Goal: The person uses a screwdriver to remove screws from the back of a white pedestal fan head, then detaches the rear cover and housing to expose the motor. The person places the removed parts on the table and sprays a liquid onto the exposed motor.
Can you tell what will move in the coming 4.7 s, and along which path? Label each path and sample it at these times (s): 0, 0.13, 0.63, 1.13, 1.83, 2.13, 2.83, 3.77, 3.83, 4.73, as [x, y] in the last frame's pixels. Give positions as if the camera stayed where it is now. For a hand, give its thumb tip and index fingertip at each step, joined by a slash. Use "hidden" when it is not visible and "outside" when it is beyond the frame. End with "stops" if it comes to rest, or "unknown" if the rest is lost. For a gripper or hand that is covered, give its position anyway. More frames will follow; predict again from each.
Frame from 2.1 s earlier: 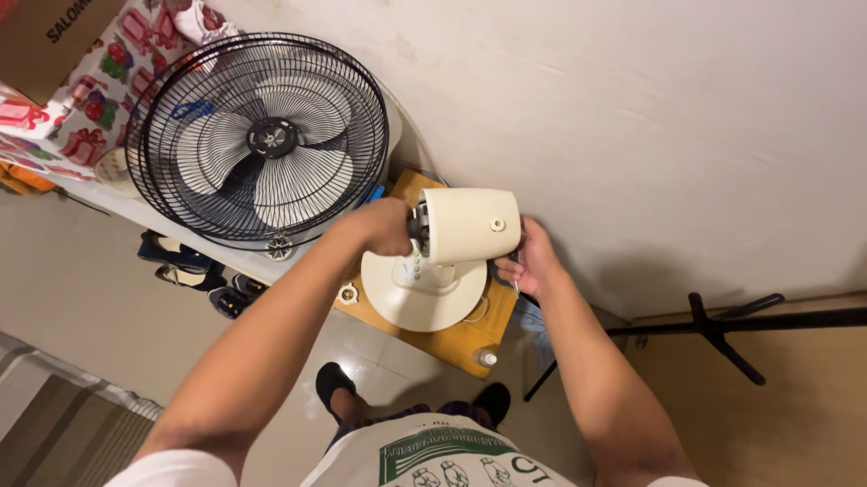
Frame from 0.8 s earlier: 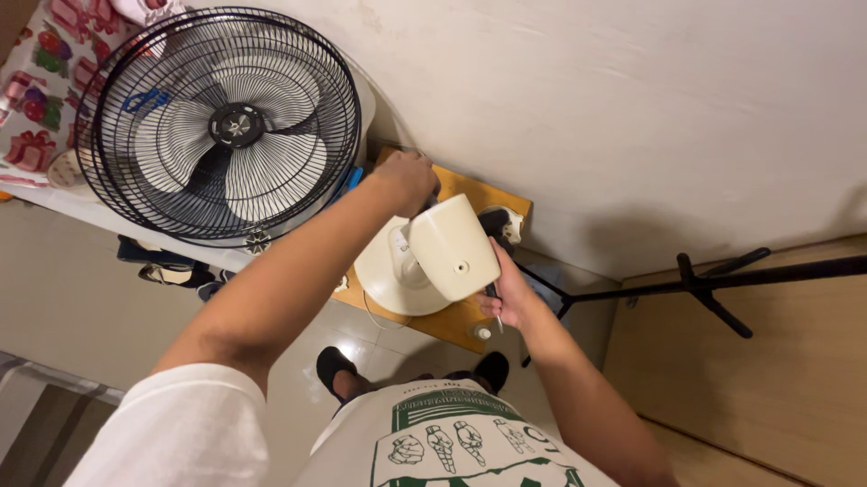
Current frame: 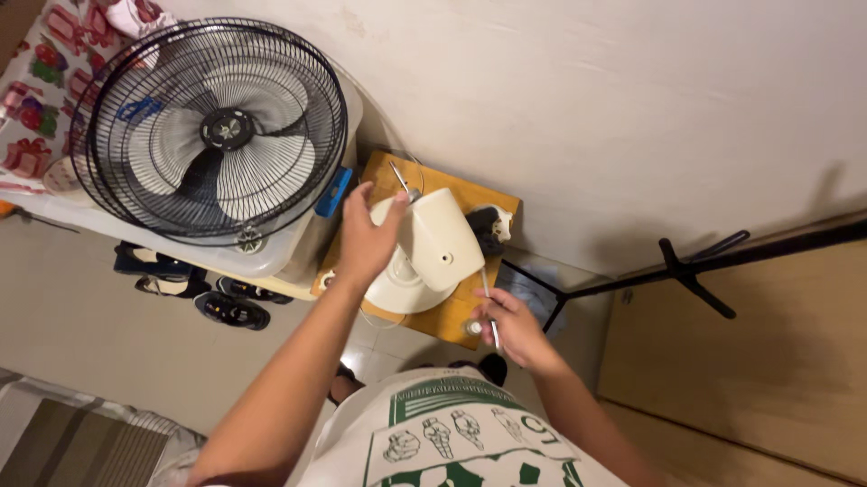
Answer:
black-handled screwdriver: [490, 308] [482, 304] [478, 299] [478, 301] [477, 293] [477, 300] [474, 294] stops
left hand: [404, 198]/[371, 181] [431, 205]/[380, 192] [453, 214]/[402, 188] [453, 214]/[403, 187] [456, 213]/[409, 186] [452, 212]/[404, 188] [454, 211]/[409, 190] [455, 211]/[406, 185] stops
right hand: [487, 301]/[476, 292] [484, 306]/[470, 297] [477, 302]/[464, 307] [483, 292]/[465, 304] [475, 293]/[473, 303] [479, 285]/[469, 300] [466, 283]/[467, 304] [473, 281]/[470, 295] [473, 283]/[470, 293] [469, 282]/[459, 292]

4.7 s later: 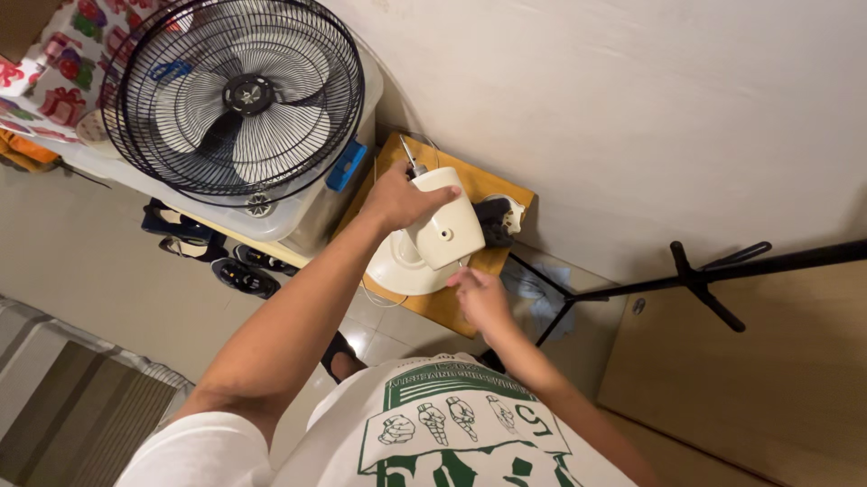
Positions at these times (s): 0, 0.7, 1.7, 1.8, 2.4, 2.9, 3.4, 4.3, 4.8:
black-handled screwdriver: [469, 277] [470, 299] hidden hidden [474, 290] stops
left hand: [454, 195]/[405, 166] [453, 195]/[404, 166] [458, 195]/[406, 165] [457, 194]/[406, 165] [432, 292]/[424, 292] [489, 299]/[479, 317] [490, 307]/[482, 325] [490, 294]/[490, 315] [491, 293]/[480, 316]
right hand: [464, 271]/[453, 280] [467, 268]/[455, 277] [467, 264]/[462, 270] [468, 267]/[465, 269] [462, 260]/[453, 273] [459, 249]/[447, 260] [498, 305]/[480, 322] [496, 328]/[485, 336] [495, 326]/[486, 334]

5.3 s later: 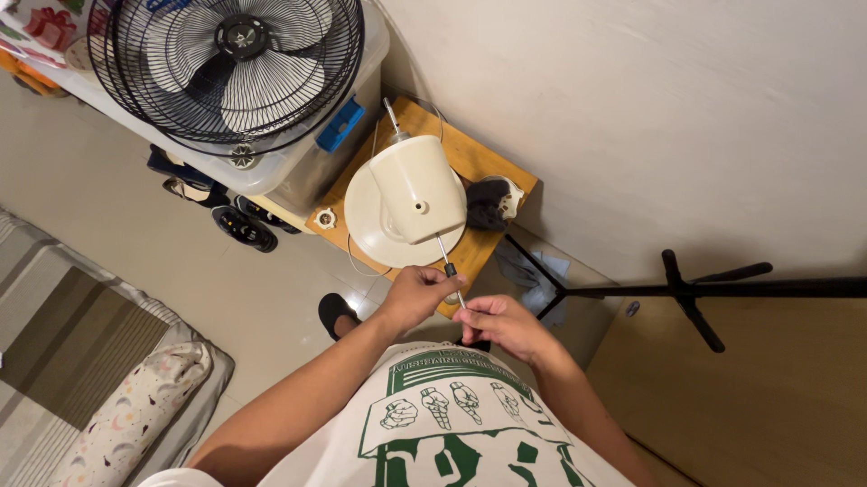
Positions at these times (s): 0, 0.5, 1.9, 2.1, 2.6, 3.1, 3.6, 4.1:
left hand: [461, 280]/[448, 299] [461, 277]/[446, 299] [463, 277]/[451, 295] [462, 275]/[447, 295] [462, 272]/[449, 293] [459, 270]/[459, 288] [458, 267]/[463, 283] [463, 269]/[448, 291]
right hand: [464, 314]/[456, 321] [466, 308]/[459, 317] [465, 307]/[464, 312] [465, 305]/[464, 311] [469, 306]/[464, 311] [474, 303]/[465, 319] [470, 307]/[462, 315] [478, 300]/[463, 312]

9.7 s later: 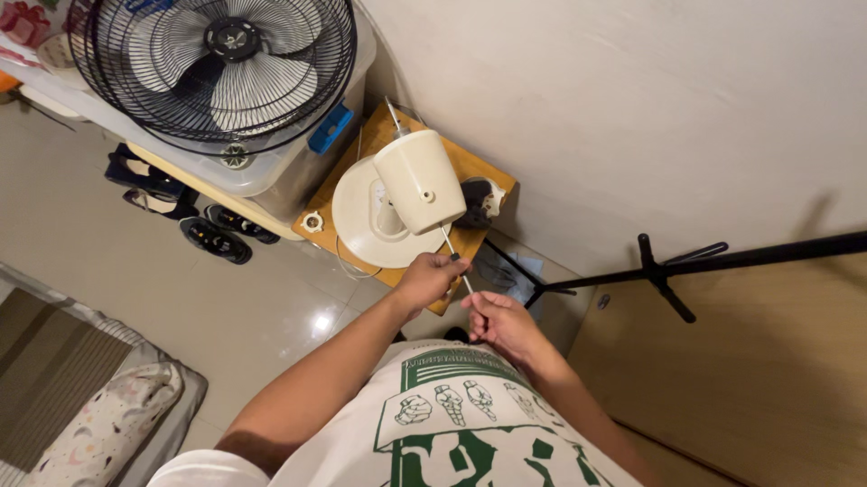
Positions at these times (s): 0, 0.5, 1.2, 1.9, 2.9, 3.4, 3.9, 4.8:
black-handled screwdriver: [457, 261] [458, 263] [457, 270] [464, 282] stops
left hand: [468, 260]/[461, 280] [470, 265]/[457, 285] [472, 269]/[466, 287] [468, 270]/[460, 280] [446, 242]/[453, 242] stops
right hand: [478, 294]/[465, 305] [480, 297]/[470, 304] [475, 299]/[461, 304] [477, 282]/[458, 293] [468, 282]/[456, 294] [470, 279]/[456, 291] stops

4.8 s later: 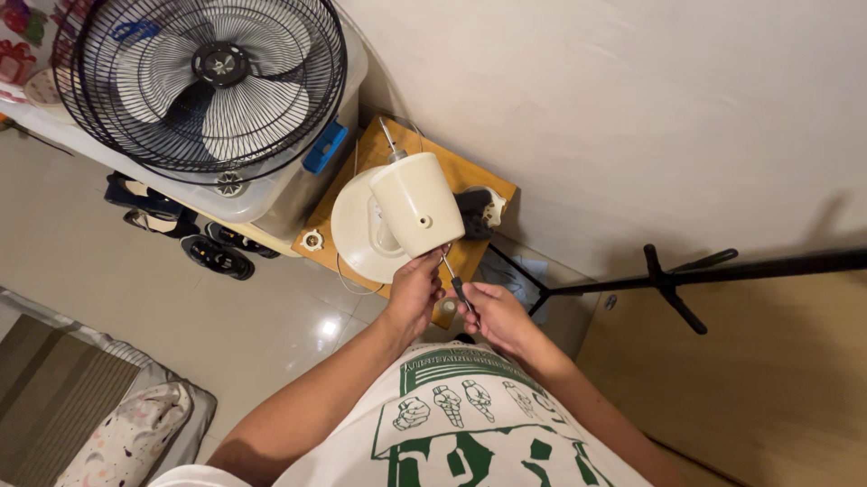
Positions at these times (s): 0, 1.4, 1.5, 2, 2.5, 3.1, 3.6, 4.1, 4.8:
black-handled screwdriver: [458, 287] [460, 285] [462, 290] [461, 285] [451, 290] [419, 308] [388, 296] [381, 295] [475, 326]
small metal screw: hidden hidden hidden hidden [428, 259] [343, 266] [289, 270] [294, 253] hidden
left hand: [438, 252]/[447, 251] [443, 251]/[449, 251] [442, 252]/[449, 251] [440, 251]/[439, 267] [431, 265]/[439, 269] [363, 295]/[375, 299] [300, 262]/[300, 269] [303, 251]/[298, 257] [337, 256]/[334, 252]
right hand: [466, 287]/[453, 294] [468, 284]/[456, 294] [469, 282]/[454, 295] [458, 291]/[458, 296] [454, 304]/[455, 310] [422, 318]/[424, 327] [386, 302]/[390, 316] [380, 297]/[379, 310] [469, 303]/[469, 314]

